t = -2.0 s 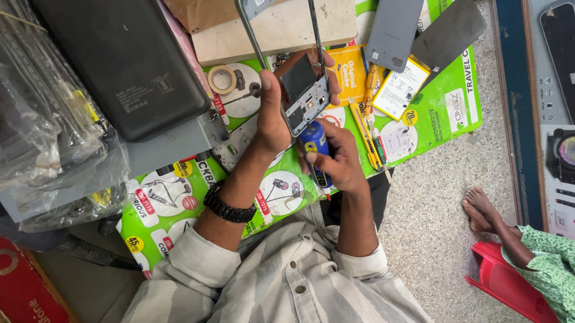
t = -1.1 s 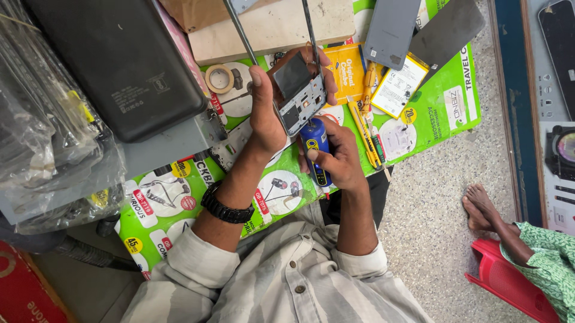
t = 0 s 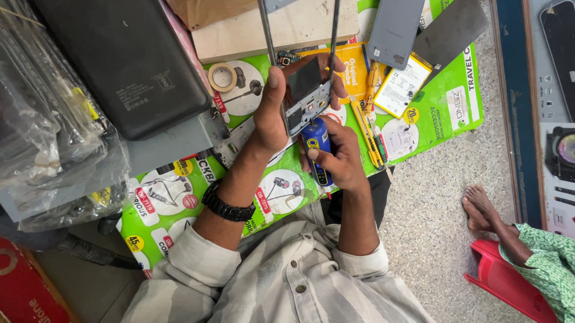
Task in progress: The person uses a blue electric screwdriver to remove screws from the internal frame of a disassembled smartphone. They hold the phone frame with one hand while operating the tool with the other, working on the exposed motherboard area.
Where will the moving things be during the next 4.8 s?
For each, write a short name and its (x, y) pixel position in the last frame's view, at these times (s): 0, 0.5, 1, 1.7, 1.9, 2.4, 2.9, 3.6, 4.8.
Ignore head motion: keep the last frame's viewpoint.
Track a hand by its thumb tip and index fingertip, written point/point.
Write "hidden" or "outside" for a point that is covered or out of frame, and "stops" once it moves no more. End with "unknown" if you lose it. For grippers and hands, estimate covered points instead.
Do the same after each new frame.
disassembled smartphone frame: (303, 77) (300, 75) (298, 75) (304, 77) (303, 78) (301, 77) (290, 77) (295, 77) (298, 75)
left hand: (266, 73)/(334, 71) (263, 68)/(332, 70) (258, 67)/(331, 71) (274, 85)/(335, 71) (274, 85)/(335, 69) (266, 79)/(333, 71) (246, 72)/(324, 71) (252, 70)/(329, 73) (254, 65)/(335, 68)

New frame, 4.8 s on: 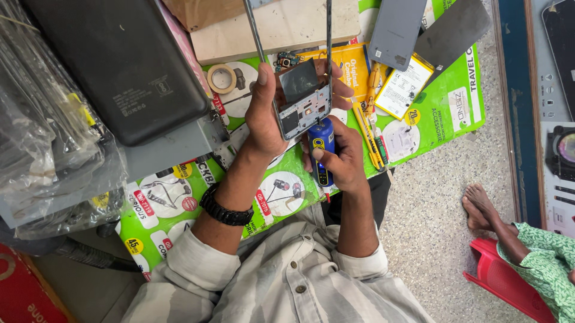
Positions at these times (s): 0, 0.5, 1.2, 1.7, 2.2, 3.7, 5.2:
disassembled smartphone frame: (297, 78) (294, 78) (295, 78) (298, 79) (296, 79) (294, 78) (288, 71)
left hand: (253, 68)/(335, 70) (249, 63)/(330, 73) (252, 69)/(329, 76) (257, 66)/(329, 75) (257, 68)/(329, 75) (255, 60)/(329, 79) (248, 47)/(320, 69)

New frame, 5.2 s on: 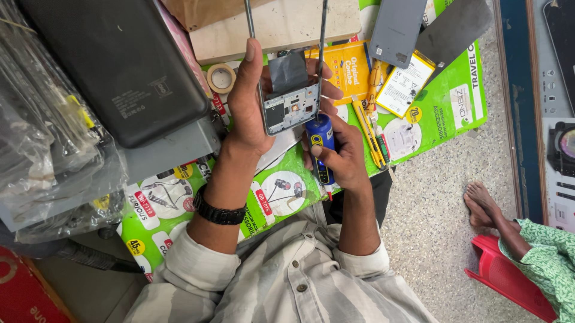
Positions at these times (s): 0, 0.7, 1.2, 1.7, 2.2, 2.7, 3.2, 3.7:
left hand: (247, 47)/(321, 68) (251, 47)/(320, 67) (251, 49)/(320, 66) (252, 56)/(327, 74) (252, 56)/(323, 70) (250, 50)/(325, 75) (249, 51)/(321, 69) (257, 42)/(322, 71)

